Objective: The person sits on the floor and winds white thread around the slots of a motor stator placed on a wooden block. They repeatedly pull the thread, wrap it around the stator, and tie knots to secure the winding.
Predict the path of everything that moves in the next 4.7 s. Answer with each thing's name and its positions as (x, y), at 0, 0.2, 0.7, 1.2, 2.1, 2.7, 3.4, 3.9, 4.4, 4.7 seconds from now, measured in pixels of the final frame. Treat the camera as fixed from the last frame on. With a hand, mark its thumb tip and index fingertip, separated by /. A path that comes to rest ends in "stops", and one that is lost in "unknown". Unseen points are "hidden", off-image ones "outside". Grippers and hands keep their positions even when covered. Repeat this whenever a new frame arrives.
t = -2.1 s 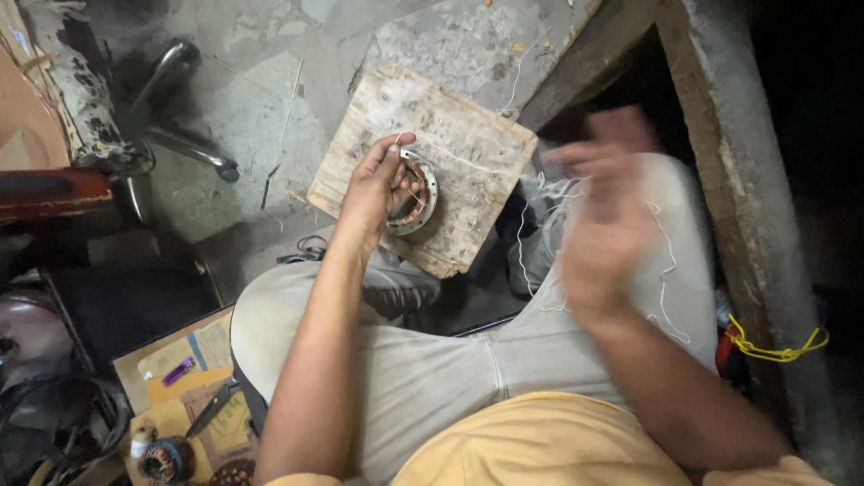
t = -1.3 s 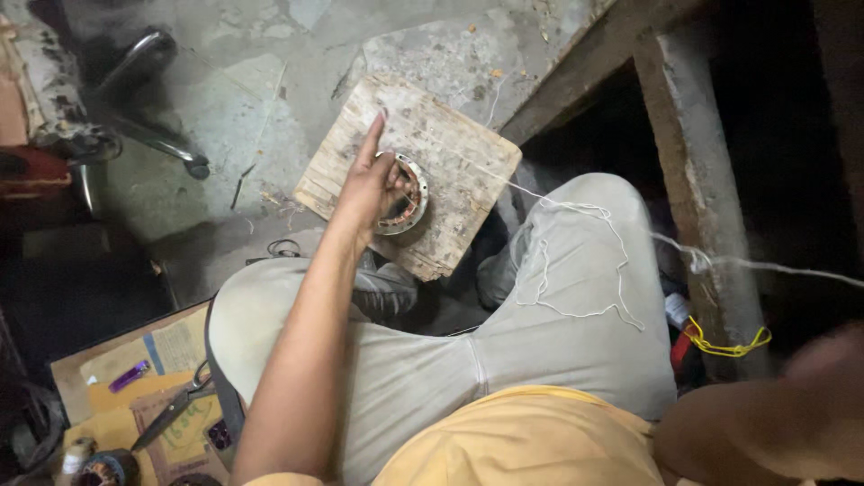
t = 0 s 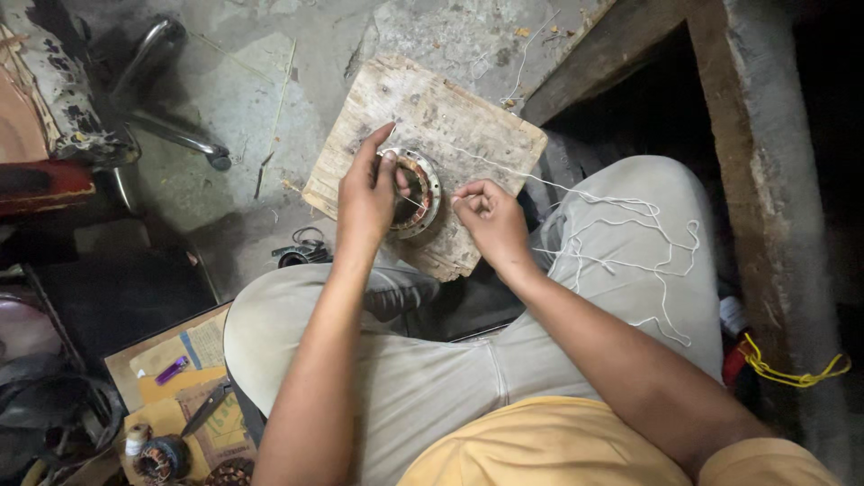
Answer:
white thread: (607, 225) (611, 225) (613, 225) (615, 229) (601, 237) (569, 267) (493, 330) (517, 209) (399, 294) (403, 338)
white-rimmed motor stator with copper windings: (406, 194) (407, 192) (403, 190) (404, 192) (407, 192) (399, 195) stops
left hand: (394, 160)/(393, 126) (397, 161)/(398, 138) (397, 153)/(399, 126) (392, 154)/(394, 130) (401, 162)/(400, 130) (396, 151)/(395, 121) (379, 150)/(365, 108) (379, 149)/(367, 107) (382, 147)/(373, 107) (383, 145)/(376, 109)
right hand: (454, 202)/(457, 199) (456, 200)/(457, 191) (451, 206)/(448, 193) (450, 197)/(448, 190) (415, 200)/(412, 184) (452, 161)/(449, 165) outside (420, 225)/(442, 216) outside/(412, 477) (460, 323)/(473, 311)

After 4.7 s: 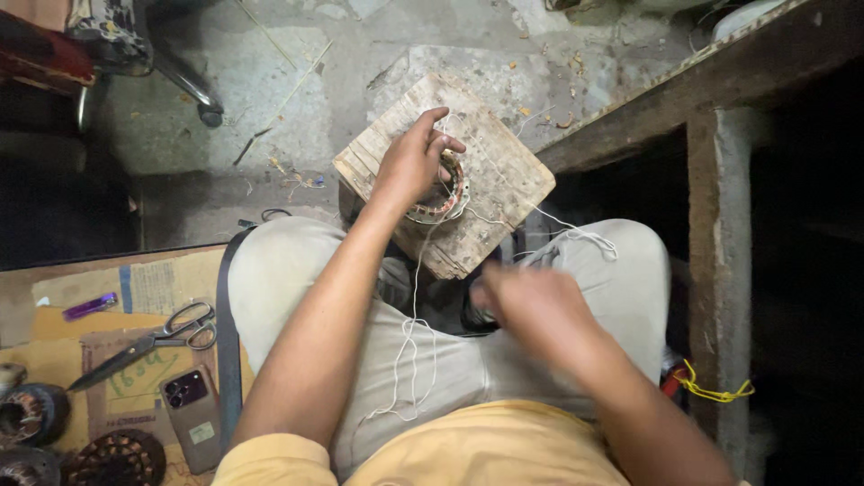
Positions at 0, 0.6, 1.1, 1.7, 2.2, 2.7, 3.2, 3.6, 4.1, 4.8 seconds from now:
white thread: (419, 304) (420, 287) (412, 329) (413, 335) (415, 331) (426, 331) (420, 347) (423, 345) (437, 331) (414, 344)
right hand: (479, 296)/(489, 291) (420, 362)/(431, 355) (488, 278)/(506, 282) (441, 249)/(456, 255) (454, 211)/(458, 211) (485, 442)/(485, 434) (442, 228)/(457, 226) (440, 259)/(455, 263) (483, 389)/(492, 390) (585, 267)/(585, 250)

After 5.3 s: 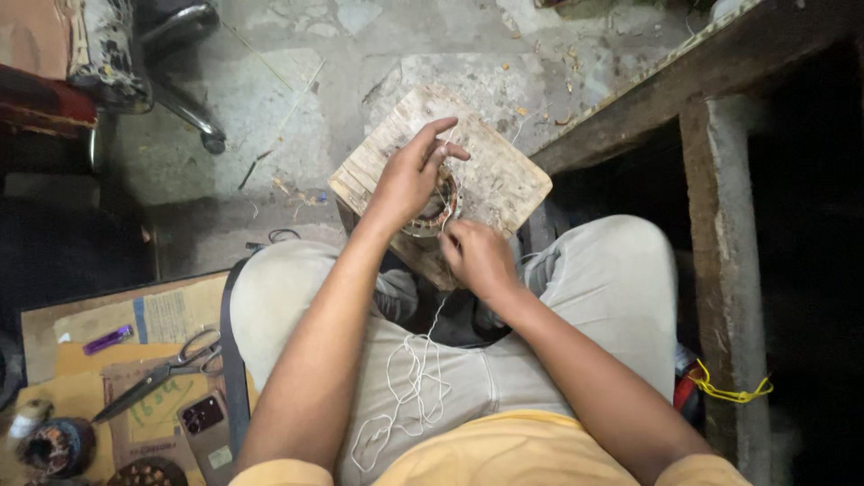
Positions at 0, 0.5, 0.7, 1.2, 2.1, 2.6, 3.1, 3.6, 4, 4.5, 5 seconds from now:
white thread: (421, 354) (424, 349) (426, 347) (424, 351) (427, 348) (429, 344) (420, 340) (421, 350) (409, 358) (421, 339) (453, 306)
white-rimmed motor stator with copper windings: (427, 201) (426, 200) (427, 198) (423, 199) (428, 189) (430, 191) (425, 185) stops
left hand: (446, 153)/(455, 120) (453, 164)/(453, 141) (460, 177)/(459, 151) (460, 185)/(461, 166) (452, 216)/(444, 184) (456, 220)/(451, 196) (465, 193)/(454, 184) (456, 187)/(455, 184) stops
right hand: (443, 238)/(454, 239) (527, 193)/(527, 210) (495, 195)/(521, 195) (504, 212)/(509, 225) (483, 197)/(485, 211) (466, 86)/(465, 121) (487, 83)/(493, 118) (547, 115)/(550, 98) (421, 399)/(415, 390) (407, 411)/(397, 401) (514, 246)/(504, 236)

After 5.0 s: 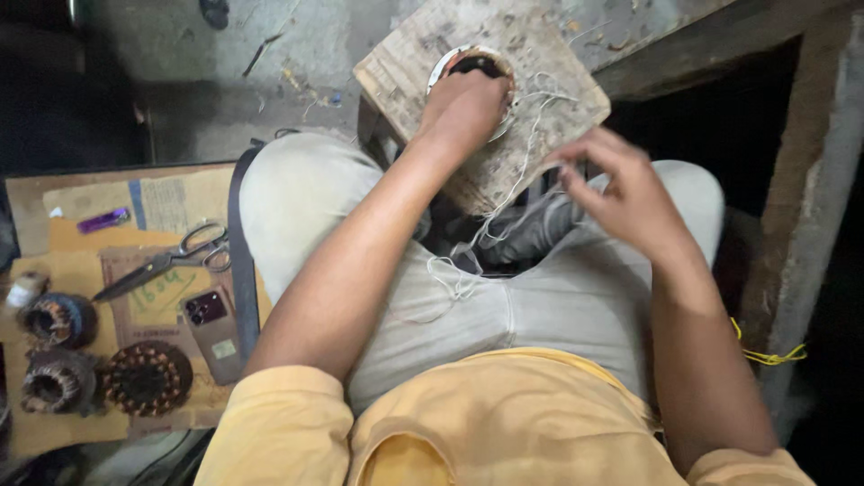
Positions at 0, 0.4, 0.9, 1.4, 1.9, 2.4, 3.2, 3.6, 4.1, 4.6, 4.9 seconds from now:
white thread: (486, 229) (532, 155) (540, 137) (544, 128) (542, 122) (544, 102) (534, 118) (536, 115) (549, 110) (539, 115) (544, 134)
white-rimmed motor stator with copper windings: (471, 90) (470, 94) (470, 91) (472, 95) (469, 110) (470, 111) (472, 115) stops
left hand: (501, 97)/(503, 95) (499, 98)/(502, 96) (494, 99)/(498, 97) (494, 89)/(491, 94) (484, 105)/(469, 112) (489, 107)/(476, 113) (493, 108)/(483, 111) (494, 108)/(484, 112) (494, 99)/(487, 100) (492, 102)/(489, 106) (491, 101)/(492, 112)
right hand: (568, 169)/(557, 157) (611, 120)/(610, 74) (453, 310)/(444, 303) (568, 131)/(563, 107) (546, 148)/(539, 135) (531, 151)/(527, 138) (532, 144)/(534, 135) (521, 143)/(527, 134) (514, 144)/(526, 130) (545, 129)/(552, 114) (581, 140)/(586, 120)

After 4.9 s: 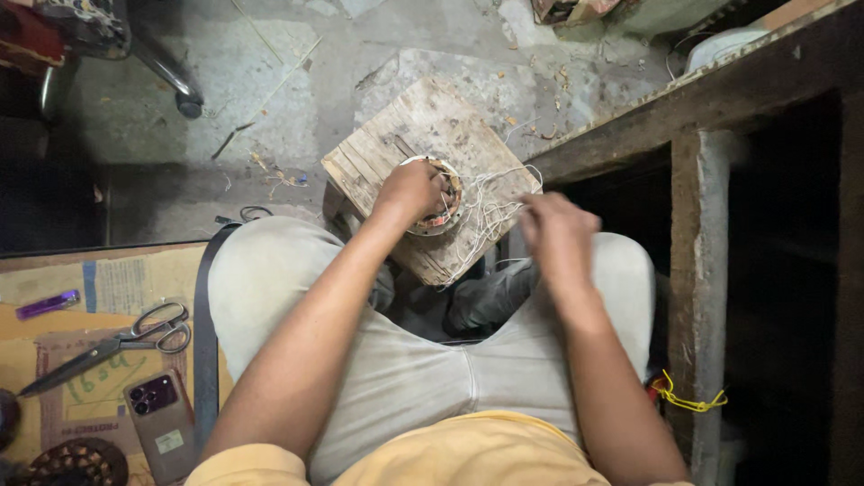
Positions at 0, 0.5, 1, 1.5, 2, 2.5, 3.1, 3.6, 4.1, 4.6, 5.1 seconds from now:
white thread: (486, 212) (459, 206) (475, 206) (451, 199) (462, 231) (474, 244) (443, 279) (428, 257) (416, 272) (422, 269) (440, 265)
left hand: (440, 181)/(441, 190) (442, 179)/(440, 179) (438, 175)/(443, 186) (443, 179)/(440, 180) (444, 176)/(447, 185) (443, 171)/(451, 184) (447, 176)/(452, 185) (449, 175)/(455, 176) (453, 178)/(459, 178) (448, 176)/(451, 178) (458, 188)/(453, 190)
right hand: (517, 217)/(519, 201) (456, 186)/(458, 182) (475, 201)/(478, 179) (451, 188)/(449, 186) (701, 261)/(662, 269) (390, 399)/(386, 393) (447, 238)/(470, 226) (405, 369)/(405, 367) (495, 283)/(508, 279) (458, 238)/(466, 249) (476, 268)/(480, 275)

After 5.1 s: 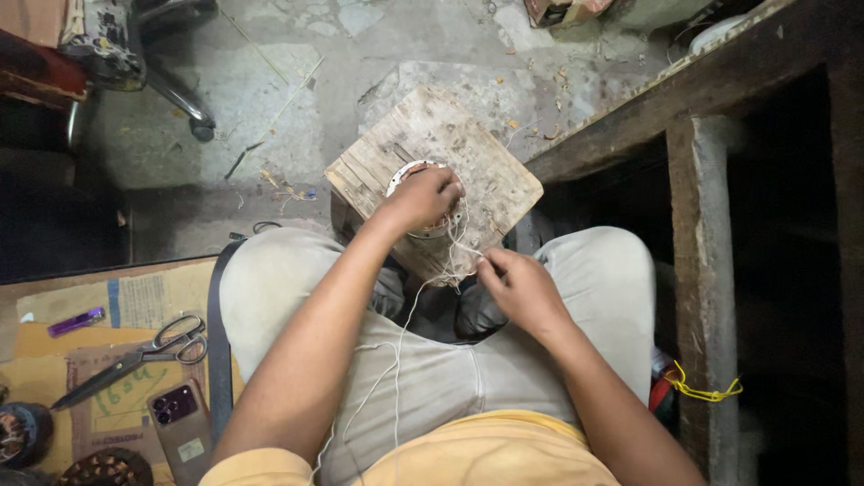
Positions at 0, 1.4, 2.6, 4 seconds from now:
white thread: (445, 263) (462, 271) (455, 259) (455, 261)
left hand: (459, 187)/(454, 189) (470, 218)/(476, 210) (476, 214)/(478, 193) (488, 212)/(481, 186)
right hand: (480, 263)/(485, 270) (505, 234)/(500, 249) (481, 226)/(478, 223) (493, 219)/(498, 213)

